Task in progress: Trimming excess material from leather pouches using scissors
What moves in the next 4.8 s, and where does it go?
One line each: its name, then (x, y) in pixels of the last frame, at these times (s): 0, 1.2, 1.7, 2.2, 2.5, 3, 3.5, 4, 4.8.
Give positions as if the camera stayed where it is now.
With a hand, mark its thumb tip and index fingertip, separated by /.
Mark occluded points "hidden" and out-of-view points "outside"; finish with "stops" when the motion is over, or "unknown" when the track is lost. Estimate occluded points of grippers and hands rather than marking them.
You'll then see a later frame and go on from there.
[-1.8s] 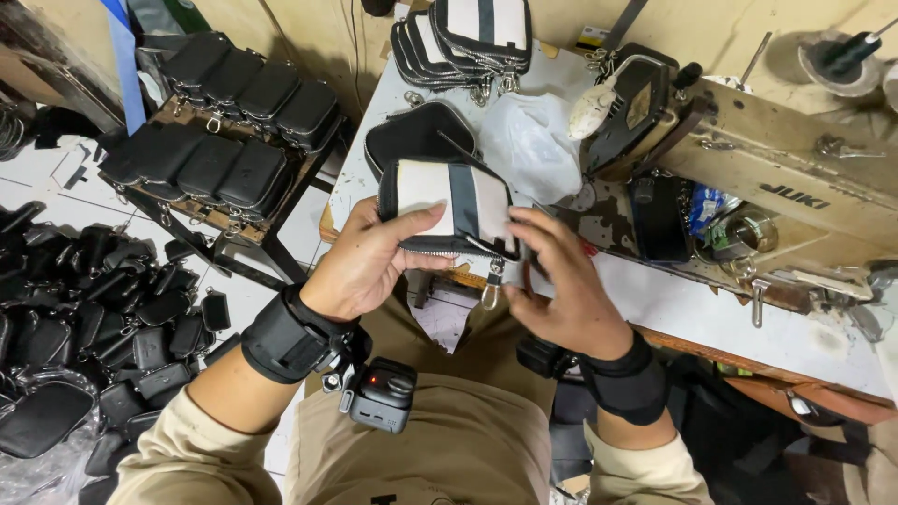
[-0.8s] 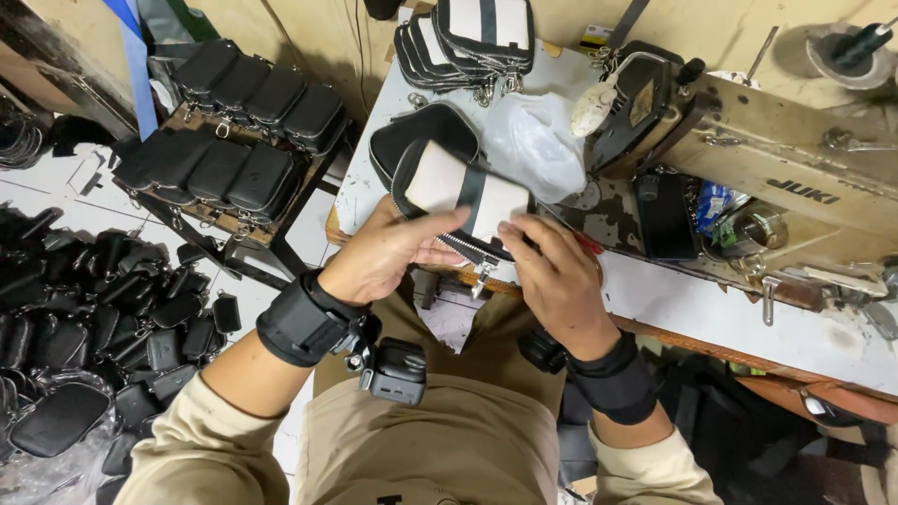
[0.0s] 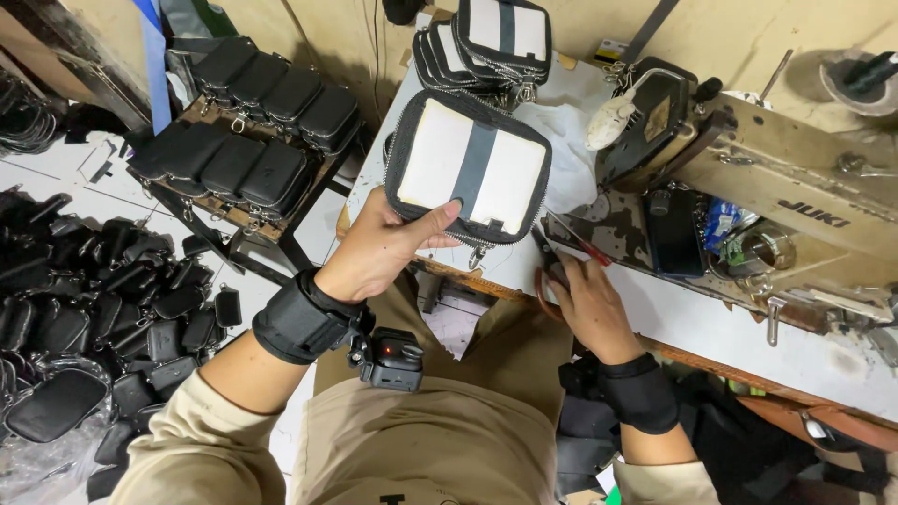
black zippered leather pouch piece with white striped side: (470, 167) (490, 179) (492, 180) (489, 179) (490, 179) (487, 177) (494, 183) (499, 186) (483, 168)
large scissors with red-brown handles: (550, 262) (546, 322) (548, 327) (546, 330) (546, 330) (545, 328) (543, 328) (539, 326) (551, 320)
left hand: (465, 206)/(463, 179) (473, 216)/(475, 201) (473, 220)/(476, 201) (473, 220)/(477, 199) (473, 221)/(475, 206) (471, 218)/(473, 208) (479, 223)/(482, 208) (487, 228)/(490, 215) (480, 217)/(470, 238)
right hand: (553, 282)/(565, 259) (571, 343)/(515, 329) (570, 343)/(512, 329) (568, 347)/(511, 331) (566, 345)/(511, 334) (571, 346)/(512, 334) (564, 345)/(508, 330) (600, 361)/(506, 332) (521, 369)/(532, 301)

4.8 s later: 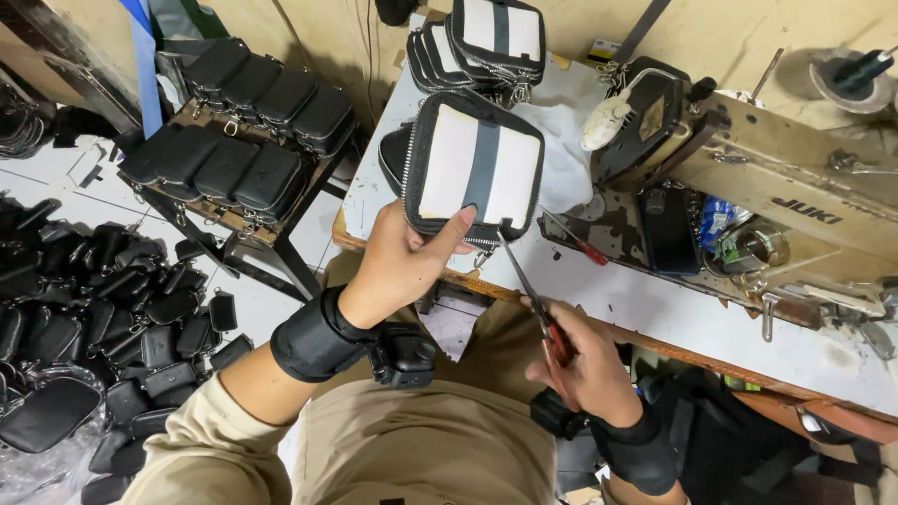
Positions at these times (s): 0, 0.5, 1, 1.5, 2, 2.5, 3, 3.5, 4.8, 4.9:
black zippered leather pouch piece with white striped side: (476, 167) (472, 171) (470, 174) (464, 179) (492, 234) (488, 278) (483, 279) (463, 277) (470, 290) (469, 292)
large scissors with red-brown handles: (544, 317) (540, 309) (538, 308) (539, 301) (557, 266) (583, 235) (601, 241) (565, 295) stops
left hand: (473, 216)/(463, 237) (475, 219)/(474, 217) (475, 221)/(469, 236) (467, 222)/(472, 226) (459, 190)/(490, 246) (493, 247)/(495, 210) (481, 232)/(476, 218) (465, 230)/(455, 221) (477, 241)/(467, 230) (474, 241)/(464, 231)
right hand: (517, 367)/(526, 299) (502, 344)/(540, 286) (497, 341)/(537, 285) (508, 330)/(533, 293) (539, 272)/(551, 257) (544, 272)/(561, 254) (555, 261)/(580, 230) (564, 319)/(566, 280) (574, 311)/(572, 279) (577, 310)/(572, 285)

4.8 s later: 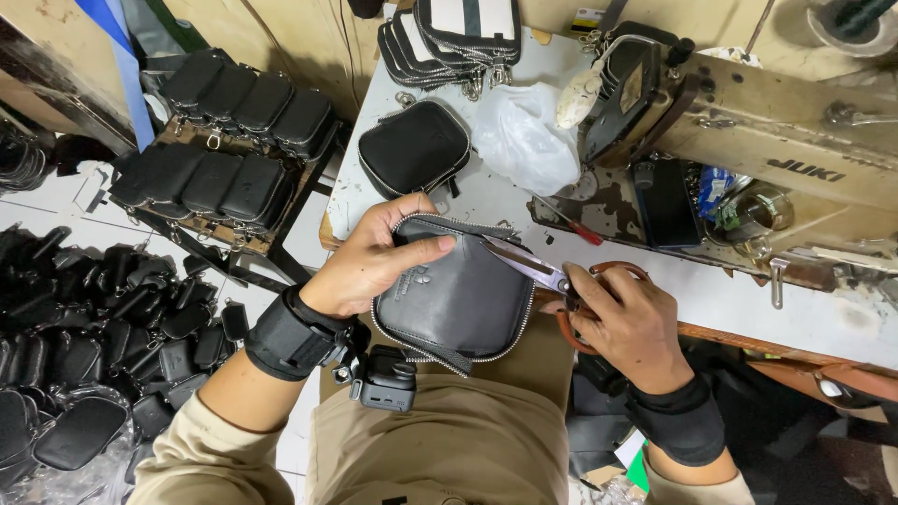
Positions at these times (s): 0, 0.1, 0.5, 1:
large scissors with red-brown handles: (561, 282) (561, 283) (562, 287) (582, 290)
right hand: (572, 299)/(566, 267) (574, 298)/(567, 273) (547, 316)/(581, 306) (574, 310)/(578, 281)

